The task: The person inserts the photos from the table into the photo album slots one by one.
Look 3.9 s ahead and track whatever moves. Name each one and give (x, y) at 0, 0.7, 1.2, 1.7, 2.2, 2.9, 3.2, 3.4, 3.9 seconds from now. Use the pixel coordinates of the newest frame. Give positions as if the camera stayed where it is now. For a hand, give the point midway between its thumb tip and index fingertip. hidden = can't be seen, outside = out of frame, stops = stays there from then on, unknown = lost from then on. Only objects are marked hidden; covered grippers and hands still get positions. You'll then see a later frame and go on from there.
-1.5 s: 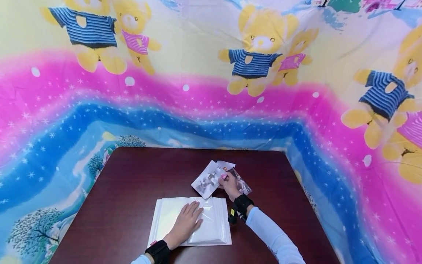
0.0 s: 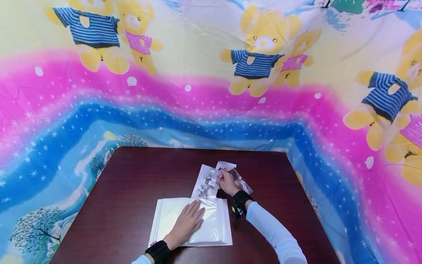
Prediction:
light-colored photo: (206, 184) (205, 186) (206, 189) (205, 194) (205, 204) (204, 214) (204, 217) (204, 218) (203, 214)
left hand: (203, 215) (203, 215) (208, 230) (208, 236) (208, 236) (207, 237) (207, 236) (207, 236) (207, 225)
right hand: (217, 179) (210, 174) (211, 173) (210, 179) (210, 186) (208, 194) (209, 196) (210, 197) (205, 190)

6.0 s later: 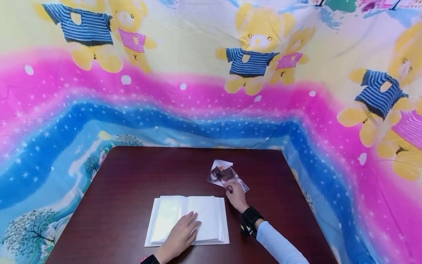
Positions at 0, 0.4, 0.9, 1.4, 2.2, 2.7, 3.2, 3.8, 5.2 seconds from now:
dark photo: (232, 180) (232, 180) (233, 183) (232, 183) (228, 183) (216, 202) (212, 217) (206, 204) (210, 178)
left hand: (198, 228) (199, 227) (199, 228) (199, 227) (198, 227) (194, 206) (198, 208) (194, 205) (196, 215)
right hand: (226, 189) (244, 185) (244, 186) (242, 188) (238, 179) (227, 190) (218, 200) (211, 200) (214, 188)

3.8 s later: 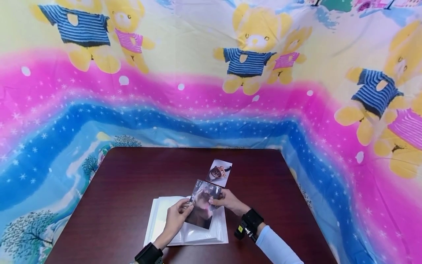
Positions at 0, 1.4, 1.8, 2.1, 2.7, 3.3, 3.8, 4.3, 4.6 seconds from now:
dark photo: (204, 204) (208, 178) (205, 181) (205, 178) (204, 176) (204, 182) (202, 184) (200, 184) (200, 188)
left hand: (192, 205) (195, 215) (200, 215) (201, 216) (201, 218) (201, 217) (200, 217) (200, 218) (195, 210)
right hand: (209, 200) (212, 188) (208, 188) (209, 187) (207, 185) (210, 189) (210, 189) (207, 177) (208, 179)

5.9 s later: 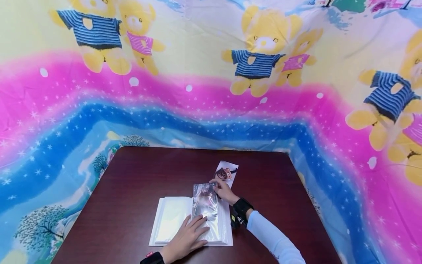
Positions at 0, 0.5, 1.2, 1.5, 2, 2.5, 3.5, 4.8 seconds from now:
dark photo: (205, 202) (205, 208) (205, 212) (205, 215) (204, 217) (204, 217) (203, 215) hidden
left hand: (208, 236) (208, 236) (208, 236) (208, 236) (208, 236) (208, 237) (205, 229) (172, 221)
right hand: (212, 186) (212, 189) (212, 194) (212, 196) (213, 194) (222, 191) (217, 194) (217, 195)

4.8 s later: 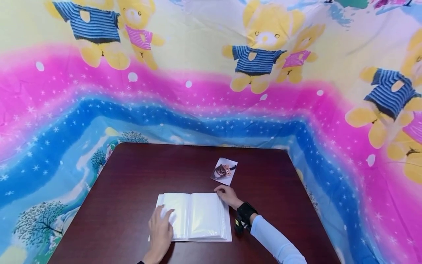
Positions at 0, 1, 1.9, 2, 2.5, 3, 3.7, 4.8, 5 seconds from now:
photo of a cat in a hat: (224, 172) (224, 172) (223, 172) (217, 176) (204, 191) (202, 203) (214, 184) (205, 182) (208, 180)
left hand: (172, 218) (200, 231) (195, 205) (194, 199) (193, 198) (191, 201) (201, 217) (204, 216) (205, 216)
right hand: (216, 192) (229, 182) (229, 184) (224, 190) (213, 204) (212, 202) (224, 179) (215, 179) (219, 178)

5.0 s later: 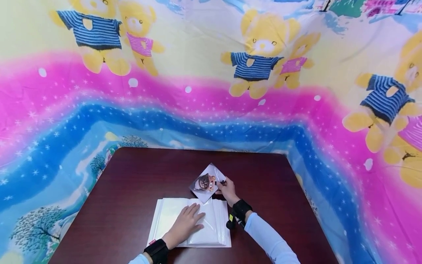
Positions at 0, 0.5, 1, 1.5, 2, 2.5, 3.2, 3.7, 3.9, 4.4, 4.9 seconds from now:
photo of a cat in a hat: (208, 183) (208, 183) (208, 184) (207, 181) (208, 185) (204, 188) (203, 200) (202, 205) (203, 206) (202, 211) (202, 217)
left hand: (204, 220) (204, 220) (204, 219) (204, 218) (205, 218) (193, 192) (191, 186) (191, 187) (193, 190) (193, 195) (194, 200)
right hand: (218, 181) (217, 180) (217, 177) (217, 177) (216, 178) (213, 173) (211, 183) (210, 187) (211, 188) (209, 193) (209, 200)

